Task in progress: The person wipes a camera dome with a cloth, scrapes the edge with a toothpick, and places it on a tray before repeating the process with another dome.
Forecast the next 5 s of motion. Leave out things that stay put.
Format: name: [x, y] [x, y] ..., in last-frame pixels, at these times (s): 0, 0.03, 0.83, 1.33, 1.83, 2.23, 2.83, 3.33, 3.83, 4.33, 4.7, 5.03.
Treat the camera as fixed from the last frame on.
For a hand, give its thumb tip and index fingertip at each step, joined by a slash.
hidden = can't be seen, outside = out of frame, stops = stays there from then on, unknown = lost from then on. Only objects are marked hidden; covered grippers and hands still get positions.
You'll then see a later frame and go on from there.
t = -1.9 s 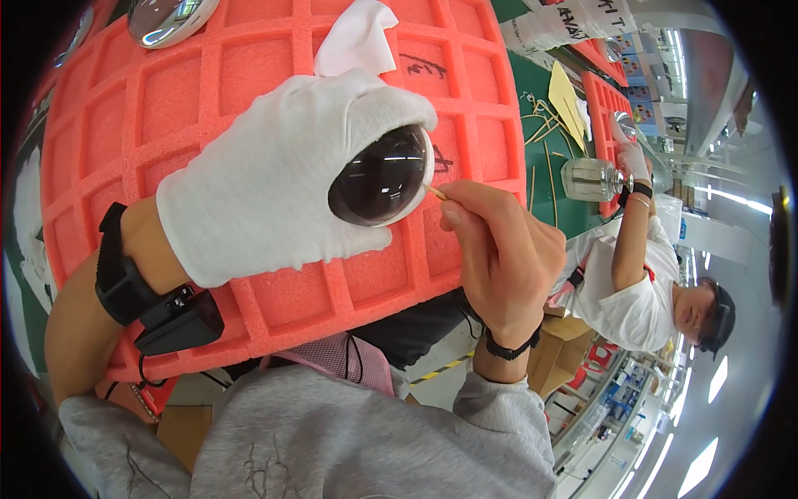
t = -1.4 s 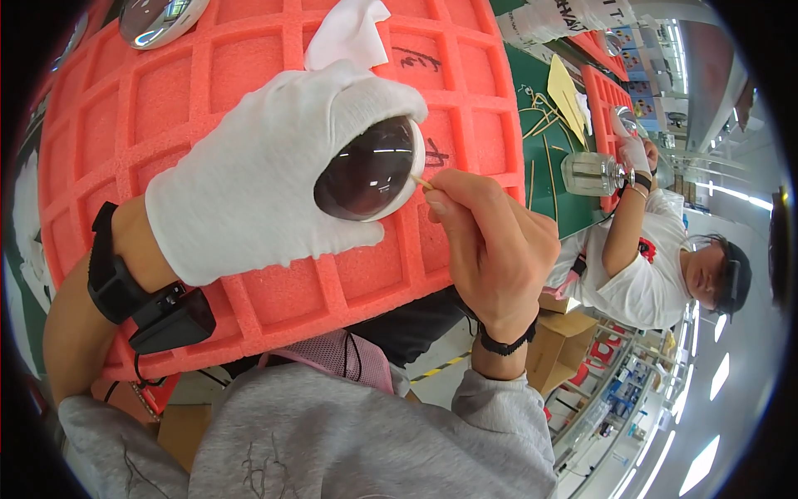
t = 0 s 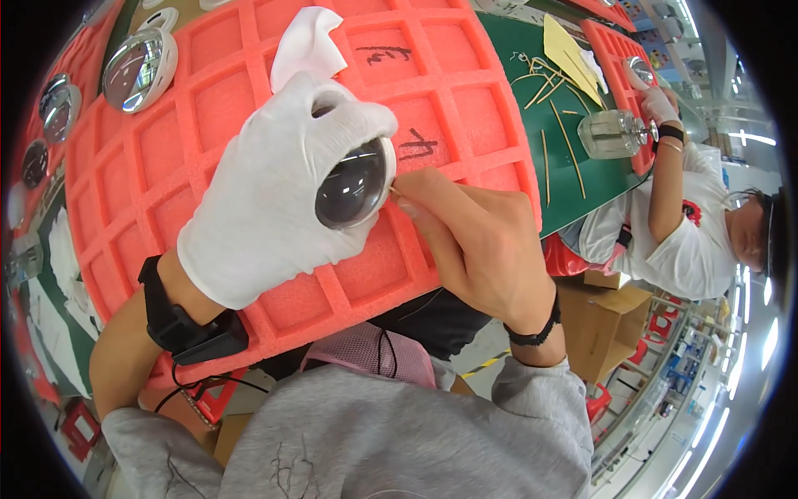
long wooden toothpick: [394, 191] [394, 190] [388, 206] [388, 201] [376, 196] [389, 208] [381, 207] [381, 205] [375, 181] [386, 198] [380, 200] [376, 196]
right hand: [420, 210]/[403, 190] [420, 211]/[403, 190] [402, 228]/[396, 216] [400, 213]/[391, 216] [397, 196]/[393, 221] [406, 201]/[391, 228] [397, 200]/[391, 245] [387, 199]/[393, 240] [385, 185]/[391, 222] [398, 196]/[399, 232] [389, 198]/[393, 231] [388, 202]/[390, 216]

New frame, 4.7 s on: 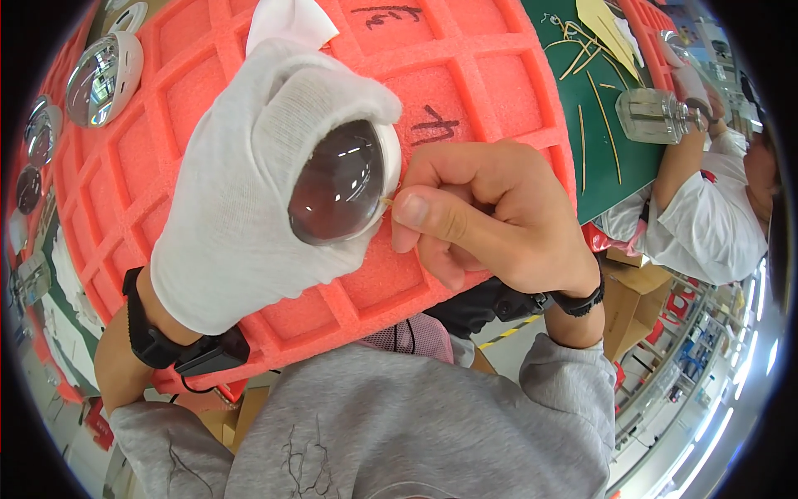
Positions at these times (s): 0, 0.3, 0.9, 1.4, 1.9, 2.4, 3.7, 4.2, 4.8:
clear camera dome with white housing: [343, 182] [342, 180] [352, 173] [349, 173] [352, 175] [366, 169] stops
long wooden toothpick: [388, 202] [383, 197] [433, 207] [402, 191] [390, 188] [472, 153] [453, 139] [515, 164] [464, 212]
left hand: [345, 197]/[391, 110] [355, 194]/[386, 107] [354, 195]/[384, 106] [349, 193]/[378, 104] [360, 195]/[377, 118] [358, 193]/[374, 106] [365, 179]/[382, 96] [362, 187]/[382, 98] [362, 183]/[387, 102]
right hand: [398, 202]/[405, 237] [397, 206]/[402, 219] [413, 204]/[417, 197] [407, 202]/[414, 178] [400, 198]/[404, 179] [462, 170]/[472, 152] [412, 160]/[424, 138] [446, 163]/[443, 147] [430, 184]/[430, 159]

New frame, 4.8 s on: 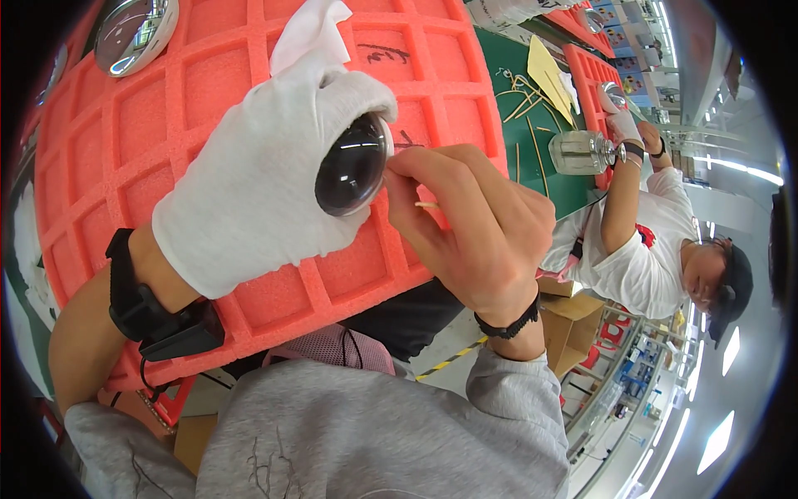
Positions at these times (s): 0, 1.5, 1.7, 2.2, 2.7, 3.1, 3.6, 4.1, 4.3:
clear camera dome with white housing: [354, 163] hidden hidden [297, 112] [332, 119] [323, 123] [273, 21] [249, 2] [300, 65]
long wooden toothpick: [426, 205] hidden hidden [343, 327] [315, 320] hidden hidden hidden hidden
left hand: [340, 182]/[382, 115] [466, 102]/[479, 88] [373, 3]/outside [324, 70]/[332, 58] [351, 92]/[357, 88] [344, 90]/[347, 89] outside [298, 10]/outside [333, 40]/[345, 27]
right hand: [399, 185]/[408, 160] [425, 342]/[425, 332] [418, 334]/[425, 321] [342, 347]/[334, 332] [311, 346]/[306, 320] [376, 372]/[380, 344] [410, 405]/[399, 408] [389, 391]/[376, 387] [395, 410]/[390, 401]

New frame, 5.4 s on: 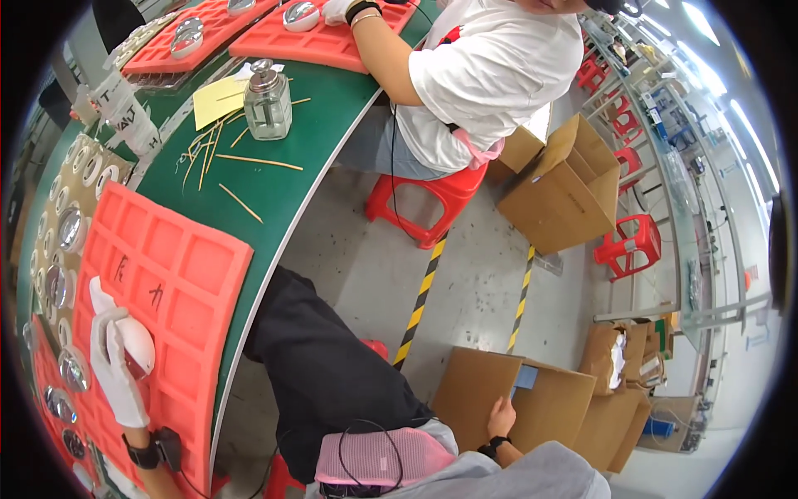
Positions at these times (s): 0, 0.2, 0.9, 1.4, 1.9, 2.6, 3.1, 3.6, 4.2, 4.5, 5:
clear camera dome with white housing: [135, 348] [135, 351] [138, 351] [137, 361] [148, 351] [135, 387] [143, 396] [146, 355] [156, 371] [152, 365] [147, 363]
long wooden toothpick: hidden hidden hidden hidden [161, 300] [68, 340] [86, 284] [82, 276] [73, 262] [79, 248] [74, 243]
left hand: [114, 325]/[121, 320] [120, 332]/[125, 326] [117, 330]/[126, 325] [157, 379]/[126, 330] [166, 376]/[136, 326] [161, 398]/[133, 401] [161, 424]/[136, 368] [172, 376]/[134, 325] [180, 389]/[145, 336] [176, 375]/[142, 332] [172, 371]/[135, 332]
right hand: [499, 397]/[501, 397] [502, 398]/[504, 397] [501, 395]/[503, 396] [475, 326]/[466, 299] [126, 296]/[98, 244] [55, 320]/[67, 341] [70, 273]/[68, 291] [64, 228]/[69, 267] [70, 231]/[85, 297] [76, 223]/[91, 282] [74, 228]/[93, 283]

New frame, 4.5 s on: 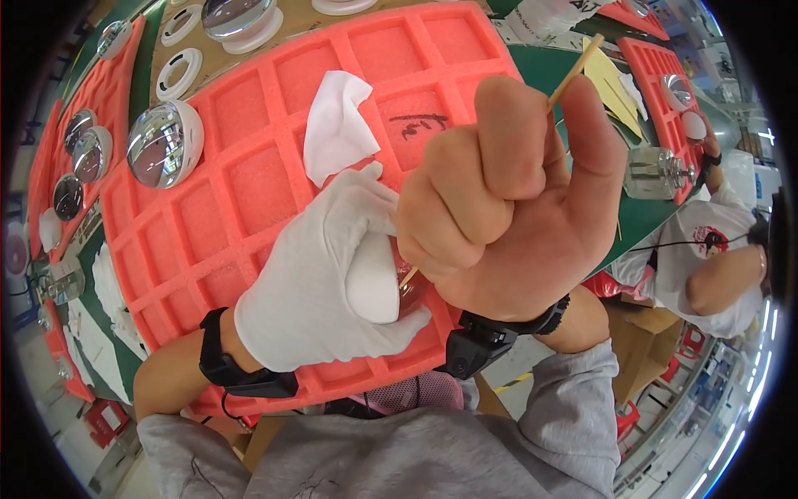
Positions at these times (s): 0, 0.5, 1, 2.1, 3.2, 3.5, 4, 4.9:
clear camera dome with white housing: [382, 279] [383, 276] [382, 280] [376, 279] [390, 270] [381, 256] [401, 243] [380, 259]
long wooden toothpick: [555, 97] [569, 86] [617, 108] [524, 52] [633, 122] [411, 309] [405, 256] [422, 231]
left hand: [415, 320]/[412, 234] [416, 314]/[409, 230] [422, 309]/[404, 229] [417, 301]/[405, 219] [421, 308]/[405, 227] [412, 292]/[403, 217] [426, 284]/[413, 210] [410, 280]/[411, 242]
right hand: [589, 72]/[530, 180] [590, 74]/[524, 178] [611, 131]/[520, 238] [520, 78]/[487, 191] [564, 158]/[505, 257] [429, 285]/[410, 274] [435, 258]/[433, 250] [438, 253]/[443, 241]

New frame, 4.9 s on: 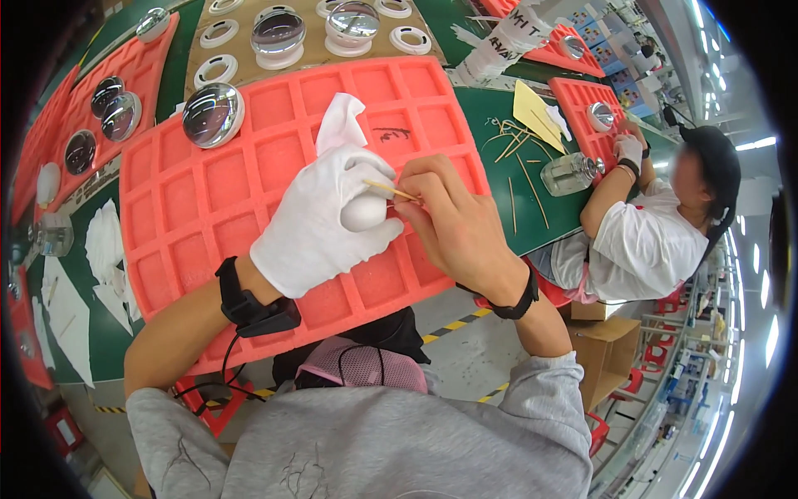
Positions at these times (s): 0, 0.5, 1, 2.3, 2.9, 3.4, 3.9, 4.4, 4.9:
long wooden toothpick: [394, 191] [406, 228] [402, 247] [457, 218] [407, 295] [500, 167] [471, 187] [415, 226] [415, 268]
left hand: [384, 226]/[388, 193] [380, 230]/[385, 209] [381, 252]/[388, 234] [370, 216]/[374, 189] [395, 301]/[390, 291] [381, 257]/[382, 239] [330, 176]/[334, 174] [393, 230]/[398, 216] [399, 288]/[403, 272]
right hand: [404, 209]/[409, 194] [421, 238]/[421, 229] [429, 264]/[431, 254] [504, 215]/[511, 203] [412, 296]/[423, 283] [508, 188]/[506, 180] [508, 118]/[509, 115] [436, 222]/[438, 211] [428, 263]/[435, 258]

